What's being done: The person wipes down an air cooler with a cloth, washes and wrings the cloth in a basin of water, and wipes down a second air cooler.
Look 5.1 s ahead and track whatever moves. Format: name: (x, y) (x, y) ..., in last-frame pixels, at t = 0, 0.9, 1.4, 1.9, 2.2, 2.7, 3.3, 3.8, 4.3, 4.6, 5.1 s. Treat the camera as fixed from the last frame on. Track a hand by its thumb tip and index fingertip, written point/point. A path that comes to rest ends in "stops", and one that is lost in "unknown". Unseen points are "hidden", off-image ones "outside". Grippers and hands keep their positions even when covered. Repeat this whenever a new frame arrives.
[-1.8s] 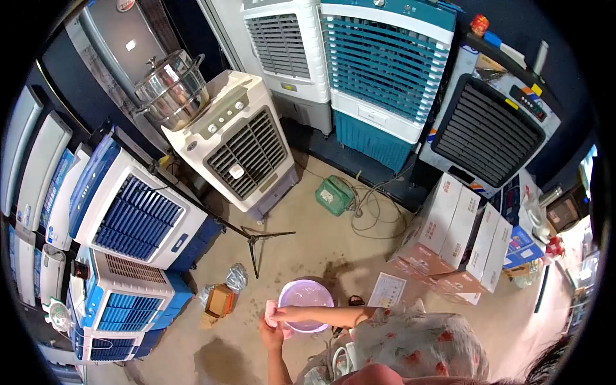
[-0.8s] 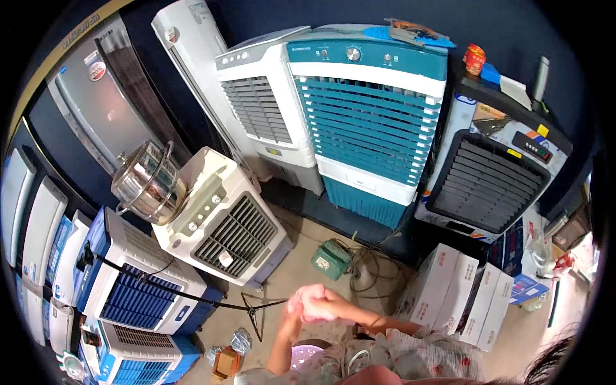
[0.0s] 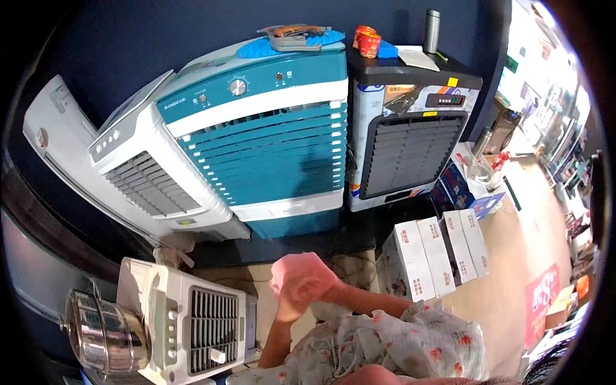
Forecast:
pink cleaning cloth: (302, 276) (272, 192) (190, 152) (210, 149) (205, 151) (204, 153) (247, 135) (307, 126) (329, 124) (338, 115) (293, 202)
left hand: (315, 291)/(313, 275) (246, 185)/(253, 178) (205, 145)/(191, 140) (220, 147)/(206, 139) (210, 147)/(198, 146) (214, 150)/(203, 141) (253, 133)/(239, 124) (319, 133)/(305, 114) (346, 118)/(337, 109) (351, 121)/(359, 101) (266, 183)/(272, 179)
right hand: (301, 285)/(291, 273) (300, 129)/(294, 122) (317, 24)/(313, 20) (323, 26)/(323, 27) (324, 28)/(325, 29) (323, 29)/(326, 30) (317, 30)/(320, 31) stops

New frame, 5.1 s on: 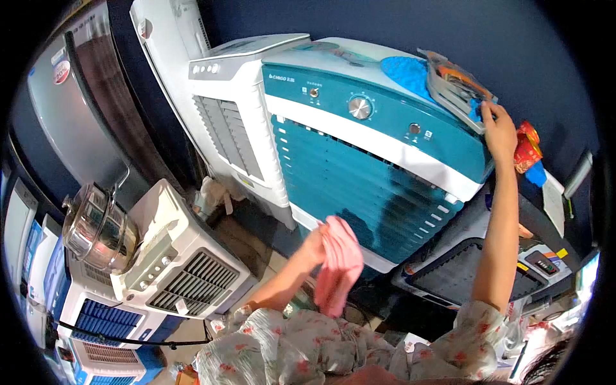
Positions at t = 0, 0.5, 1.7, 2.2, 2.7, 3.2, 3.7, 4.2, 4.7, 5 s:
pink cleaning cloth: (338, 262) (283, 219) (320, 168) (391, 202) (428, 227) (434, 231) (301, 165) (280, 152) (365, 196) (427, 228)
left hand: (328, 224)/(336, 224) (272, 186)/(283, 192) (336, 172)/(327, 153) (404, 211)/(405, 192) (437, 241)/(446, 223) (431, 234)/(443, 220) (310, 161)/(306, 155) (289, 154)/(282, 153) (376, 206)/(372, 185) (435, 238)/(439, 217)

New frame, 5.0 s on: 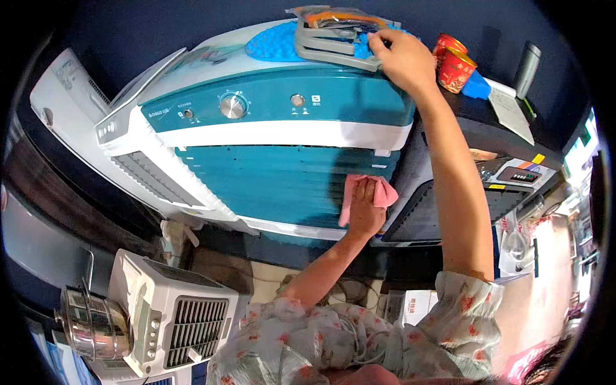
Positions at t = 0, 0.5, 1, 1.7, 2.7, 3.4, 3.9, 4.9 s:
pink cleaning cloth: (368, 194) (395, 189) (275, 190) (197, 180) (240, 192) (336, 204) (348, 206) (213, 216)
left hand: (382, 201)/(376, 177) (398, 190)/(400, 173) (282, 190)/(267, 173) (208, 179)/(208, 181) (252, 187)/(246, 186) (354, 202)/(343, 183) (367, 208)/(360, 186) (204, 203)/(210, 201)

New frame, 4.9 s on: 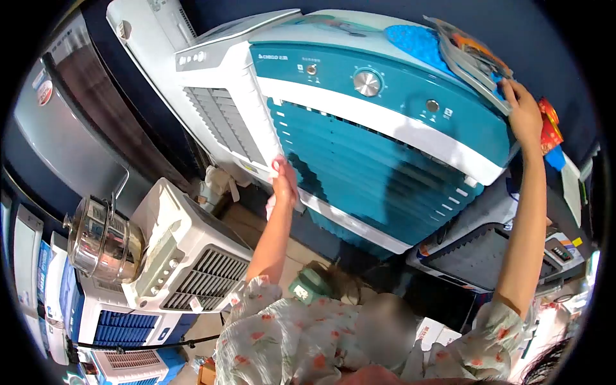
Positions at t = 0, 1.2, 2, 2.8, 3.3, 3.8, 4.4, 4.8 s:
pink cleaning cloth: (282, 179) (317, 173) (419, 221) (448, 232) (322, 218) (288, 163) (302, 170) (315, 174)
left hand: (279, 163)/(284, 163) (327, 170)/(322, 170) (431, 230)/(432, 208) (448, 236)/(455, 222) (311, 192)/(316, 187) (288, 154)/(289, 147) (311, 176)/(307, 161) (330, 179)/(326, 172)

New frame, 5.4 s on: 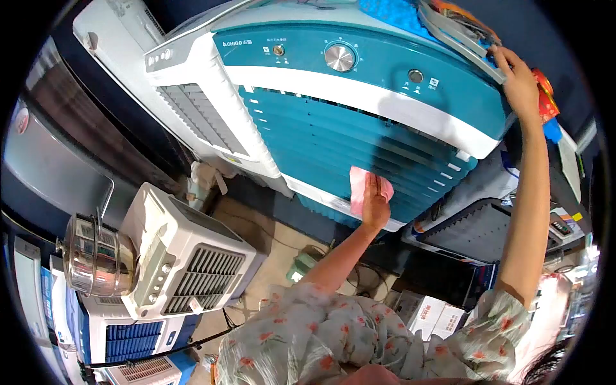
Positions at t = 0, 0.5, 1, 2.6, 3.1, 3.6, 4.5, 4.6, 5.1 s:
pink cleaning cloth: (368, 190) (409, 249) (400, 255) (429, 229) (426, 216) (365, 193) (280, 163) (270, 155) (252, 173)
left hand: (384, 190)/(379, 171) (409, 228)/(419, 221) (423, 265)/(431, 244) (311, 277)/(312, 270) (317, 278)/(318, 271) (292, 282)/(294, 276) (258, 287)/(257, 282) (255, 287)/(254, 282) (249, 254)/(246, 246)
right hand: (494, 50)/(493, 47) (529, 67)/(522, 51) (393, 268)/(400, 251) (397, 224)/(392, 218) (412, 215)/(419, 205) (359, 199)/(365, 186) (278, 169)/(279, 157) (266, 162)/(267, 149) (254, 165)/(254, 167)

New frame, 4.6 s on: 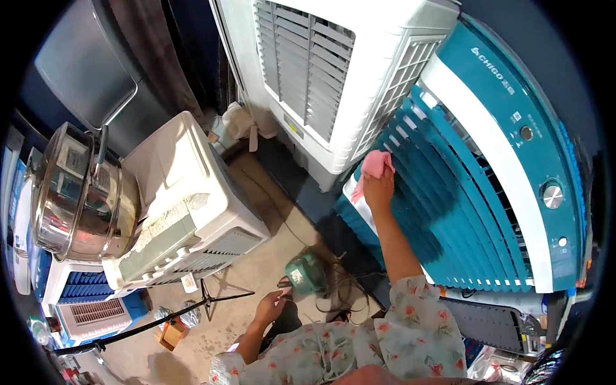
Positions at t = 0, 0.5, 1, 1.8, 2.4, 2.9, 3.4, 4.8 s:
pink cleaning cloth: (374, 168) (347, 177) (369, 231) (362, 144) (362, 161) (398, 206) (430, 253) (449, 296)
left hand: (284, 300)/(282, 292) (305, 272)/(304, 261) (345, 229)/(356, 224) (366, 158)/(368, 143) (370, 181)/(371, 170) (406, 231)/(409, 222) (444, 266)/(444, 265) (451, 309)/(461, 299)
right hand: (366, 173)/(375, 160) (356, 171)/(351, 171) (349, 258)/(343, 238) (372, 341)/(374, 332) (383, 343)/(384, 336) (394, 345)/(395, 339) (404, 352)/(404, 346) (405, 354)/(404, 349)

